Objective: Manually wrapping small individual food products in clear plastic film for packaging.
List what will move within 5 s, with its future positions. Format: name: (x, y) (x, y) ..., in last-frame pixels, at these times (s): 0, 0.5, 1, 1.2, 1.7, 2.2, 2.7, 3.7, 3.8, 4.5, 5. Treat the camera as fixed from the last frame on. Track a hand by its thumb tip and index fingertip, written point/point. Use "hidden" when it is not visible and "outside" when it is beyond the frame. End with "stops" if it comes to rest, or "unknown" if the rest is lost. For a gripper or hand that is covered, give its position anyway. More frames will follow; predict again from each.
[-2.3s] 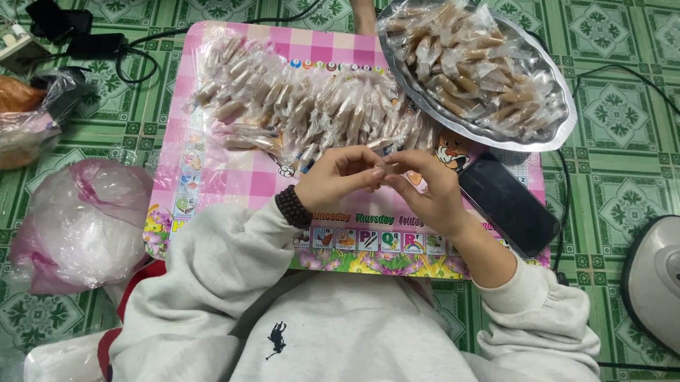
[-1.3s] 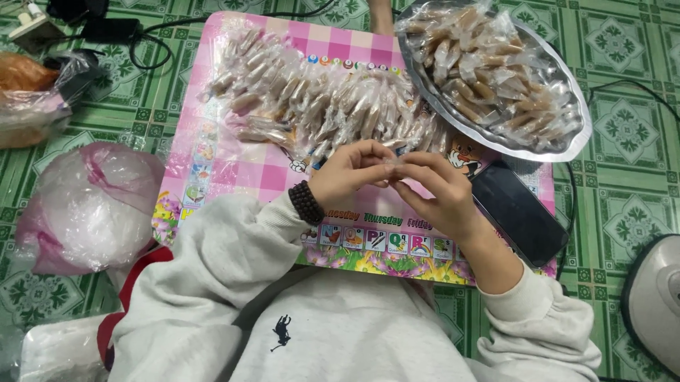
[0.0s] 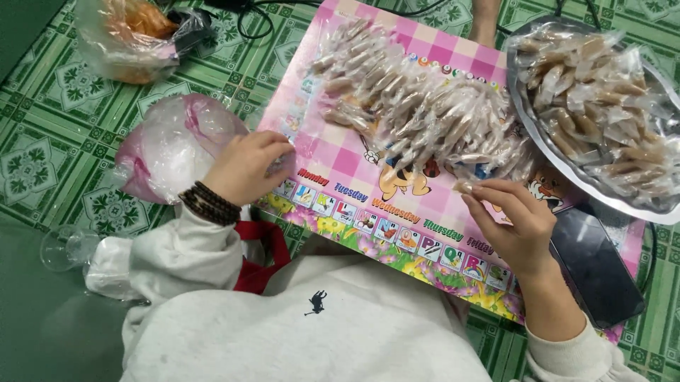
small brown candy in wrapper: (464, 187) (469, 188) (442, 206) (431, 210) (433, 208) (431, 216) (434, 215) (435, 211) stops
clear plastic film sheet: (283, 162) (375, 187) (435, 227) (425, 220) (430, 219) (431, 218) (433, 216) (435, 212) stops
left hand: (284, 170)/(290, 148) (380, 193)/(379, 195) (447, 256)/(444, 239) (421, 226)/(427, 205) (423, 244)/(439, 204) (433, 218)/(429, 208) (430, 222)/(438, 220) (428, 209)/(437, 202) (425, 206)/(430, 208) (424, 206)/(436, 198) (430, 202)/(430, 203)
right hand: (468, 197)/(476, 189) (473, 192)/(482, 187) (444, 210)/(449, 201) (439, 217)/(441, 209) (432, 225)/(433, 217) (438, 226)/(437, 223) (438, 220)/(437, 222) (442, 224)/(439, 216) (439, 223)/(440, 219) (438, 217)/(438, 210) (439, 215)/(439, 209)

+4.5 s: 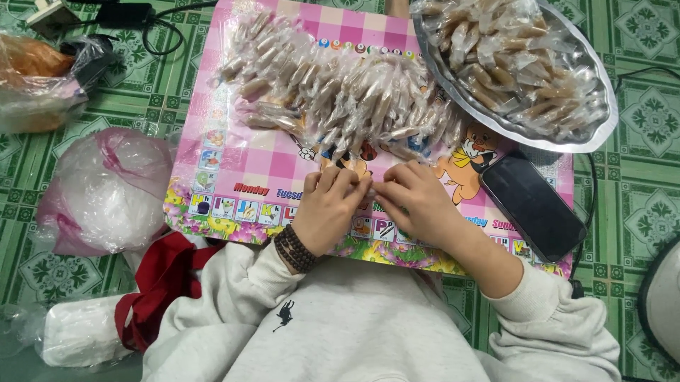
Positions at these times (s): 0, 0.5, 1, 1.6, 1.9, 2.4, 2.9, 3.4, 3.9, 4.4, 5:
small brown candy in wrapper: (372, 189) (371, 188) (371, 183) (371, 179) (373, 177) (376, 173) (389, 169) (412, 170) (402, 164) stops
clear plastic film sheet: (372, 189) (371, 188) (371, 183) (371, 179) (373, 177) (376, 173) (389, 169) (412, 170) (402, 164) stops
left hand: (361, 188)/(371, 179) (364, 183)/(364, 185) (361, 181)/(361, 172) (359, 179)/(365, 164) (361, 175)/(363, 175) (366, 175)/(366, 169) (383, 162)/(380, 178) (409, 176)/(401, 155) (412, 187)/(409, 145) (414, 185)/(400, 147) (409, 184)/(400, 149)
right hand: (376, 196)/(375, 189) (376, 195)/(376, 188) (375, 189)/(374, 175) (376, 186)/(374, 169) (376, 185)/(374, 168) (382, 179)/(377, 164) (402, 181)/(390, 166) (427, 164)/(422, 194) (422, 158)/(413, 187) (419, 159)/(408, 177) (421, 158)/(410, 166)

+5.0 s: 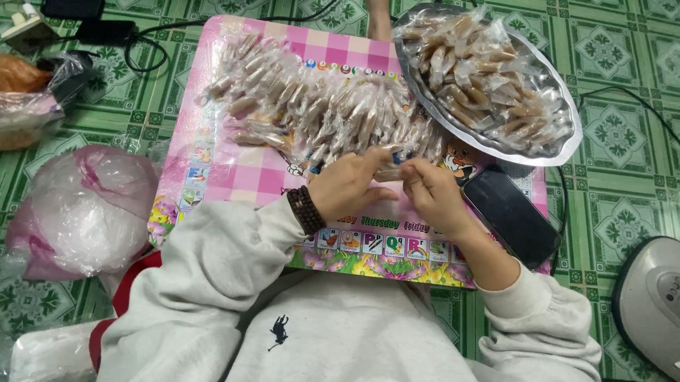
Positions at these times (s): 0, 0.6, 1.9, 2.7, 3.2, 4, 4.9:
small brown candy in wrapper: hidden hidden hidden (490, 125) (413, 150) (402, 163) (390, 163)
left hand: (395, 195)/(385, 162) (386, 175)/(405, 153) (403, 142)/(392, 129) (388, 153)/(396, 143) (396, 155)/(388, 125) (392, 158)/(383, 161) (383, 156)/(378, 135)
right hand: (406, 170)/(395, 178) (409, 166)/(398, 169) (490, 130)/(484, 124) (488, 136)/(479, 117) (434, 156)/(444, 151) (409, 171)/(411, 159) (400, 181)/(405, 167)

